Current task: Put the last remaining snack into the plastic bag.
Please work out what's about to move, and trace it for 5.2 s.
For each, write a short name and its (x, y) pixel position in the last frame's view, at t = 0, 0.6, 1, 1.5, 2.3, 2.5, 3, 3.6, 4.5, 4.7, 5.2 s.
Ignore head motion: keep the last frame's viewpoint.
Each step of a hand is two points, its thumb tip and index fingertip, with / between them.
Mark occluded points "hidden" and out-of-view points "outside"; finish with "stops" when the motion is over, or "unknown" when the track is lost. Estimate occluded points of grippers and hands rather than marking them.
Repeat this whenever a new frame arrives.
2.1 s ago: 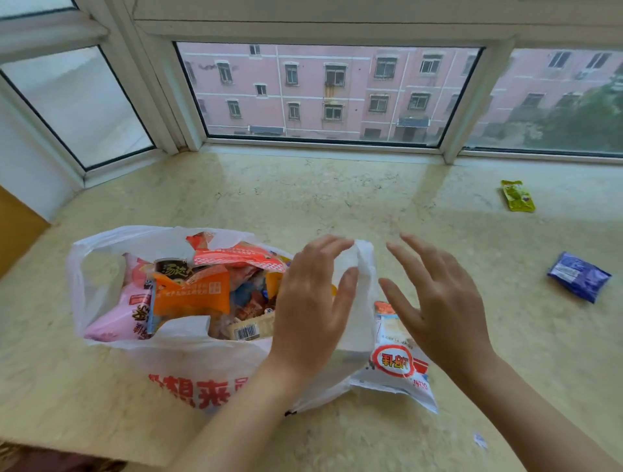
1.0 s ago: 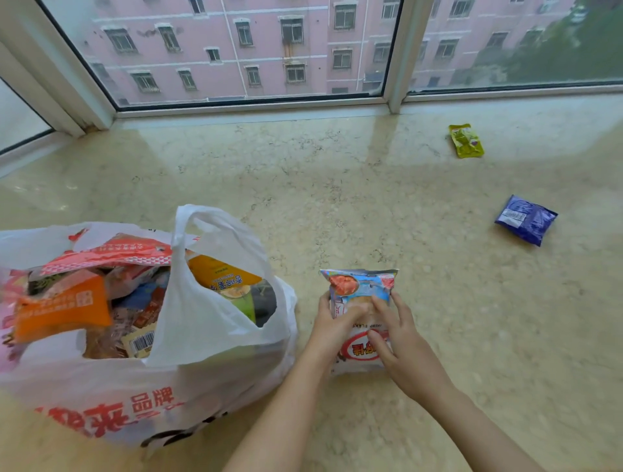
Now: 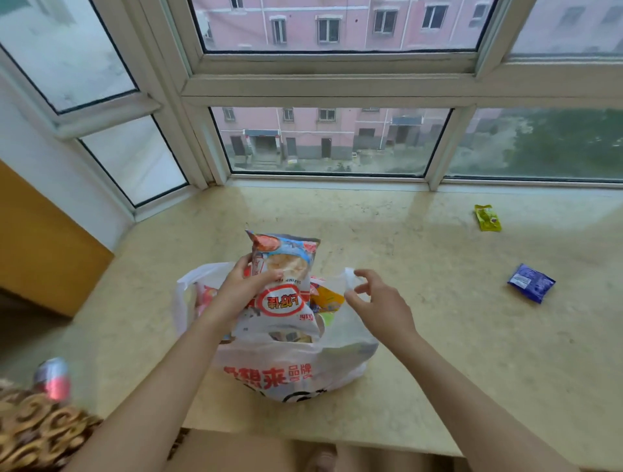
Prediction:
white plastic shopping bag with red print: (280, 341) (281, 338) (282, 338) (284, 335) (283, 334) (264, 320) stops
white and blue shrimp flakes packet: (280, 285) (294, 290) (291, 303) (312, 311) (312, 308) stops
small yellow snack packet: (488, 217) (488, 217) (488, 217) (488, 217) (488, 217) (488, 217) (488, 217) (488, 217) (492, 221) (496, 231) (482, 242)
dark blue snack packet: (531, 283) (531, 283) (531, 283) (531, 283) (531, 283) (531, 283) (531, 283) (531, 283) (524, 273) (521, 270) (514, 274)
left hand: (282, 272)/(267, 254) (293, 290)/(295, 259) (290, 301)/(308, 272) (317, 315)/(320, 287) (322, 290)/(327, 290) (333, 251)/(339, 252) (455, 259)/(452, 236) (521, 248)/(513, 230) (506, 229)/(498, 227) (502, 238)/(502, 235) (486, 243)/(479, 232)
right hand: (347, 292)/(353, 270) (342, 288)/(371, 245) (350, 284)/(374, 240) (343, 295)/(366, 251) (373, 299)/(372, 259) (383, 291)/(369, 269) (486, 292)/(488, 273) (535, 294)/(542, 276) (504, 272)/(510, 268) (510, 268)/(514, 261) (511, 274)/(535, 261)

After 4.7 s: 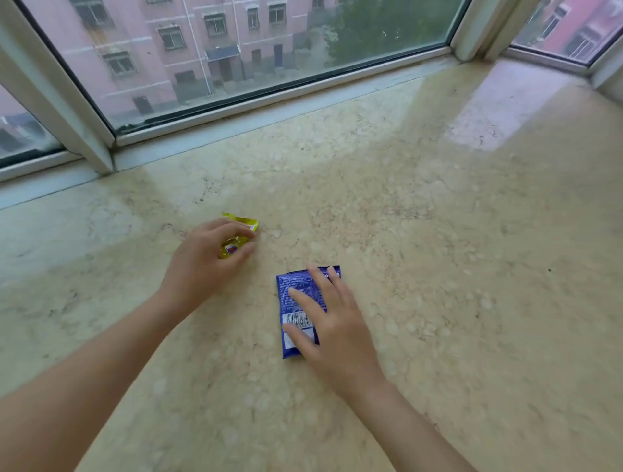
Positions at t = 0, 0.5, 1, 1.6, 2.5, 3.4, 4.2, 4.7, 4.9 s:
small yellow snack packet: (238, 235) (227, 266) (215, 338) hidden hidden hidden hidden hidden hidden
dark blue snack packet: (309, 309) (302, 319) (299, 357) hidden hidden hidden hidden hidden hidden
left hand: (255, 245)/(255, 236) (233, 268)/(215, 243) (203, 320)/(198, 318) unknown
right hand: (284, 322)/(292, 290) (293, 327)/(329, 270) (297, 370)/(331, 299) unknown

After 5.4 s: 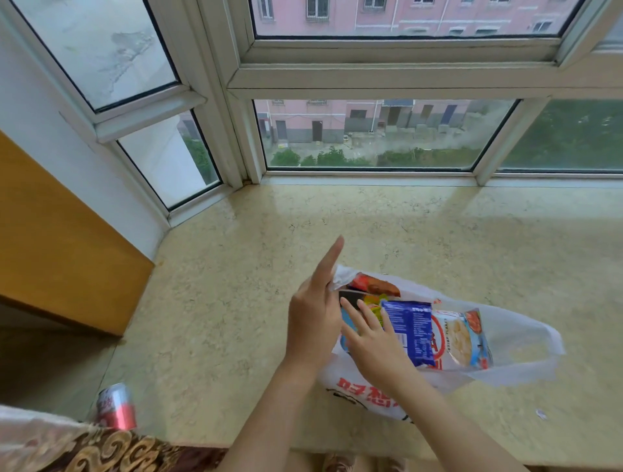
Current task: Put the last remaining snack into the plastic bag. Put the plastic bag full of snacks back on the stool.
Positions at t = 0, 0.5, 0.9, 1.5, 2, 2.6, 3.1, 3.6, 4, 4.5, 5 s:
white plastic shopping bag with red print: (423, 346) (408, 337) (410, 333) (418, 333) (410, 339) (388, 339) (411, 337) (412, 330) (408, 346) (392, 356) (393, 365)
left hand: (333, 284)/(335, 238) (293, 284)/(277, 266) (290, 275)/(279, 254) (300, 275)/(288, 256) (312, 272)/(295, 252) (462, 354)/(474, 315) (459, 350)/(468, 313) (452, 336)/(458, 304) (346, 302)/(364, 254) (346, 265)/(369, 286) (343, 265)/(360, 276)
right hand: (356, 369)/(338, 320) (308, 354)/(292, 328) (312, 348)/(298, 324) (323, 350)/(307, 327) (347, 353)/(332, 326) (526, 345)/(525, 306) (566, 302)/(587, 273) (571, 292)/(596, 249) (512, 303)/(532, 253) (458, 293)/(469, 247) (470, 301)/(486, 242)

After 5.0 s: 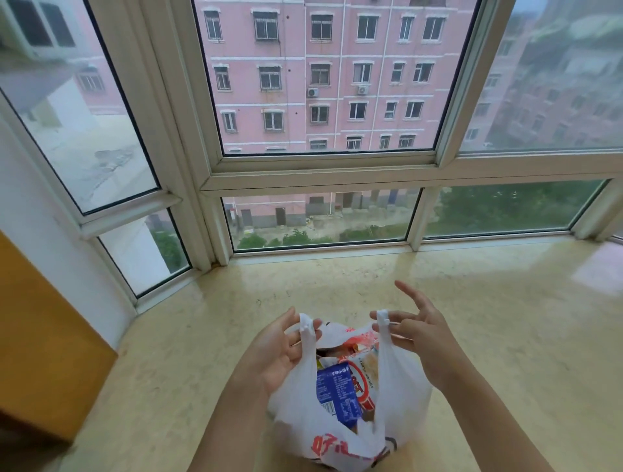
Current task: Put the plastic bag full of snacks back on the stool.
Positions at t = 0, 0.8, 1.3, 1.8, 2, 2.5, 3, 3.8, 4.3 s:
white plastic shopping bag with red print: (348, 399) (356, 447) outside outside outside hidden hidden hidden hidden
left hand: (295, 312)/(310, 321) (294, 384)/(308, 376) outside unknown
right hand: (387, 327)/(391, 284) (433, 359)/(404, 309) (456, 470)/(414, 434) outside unknown

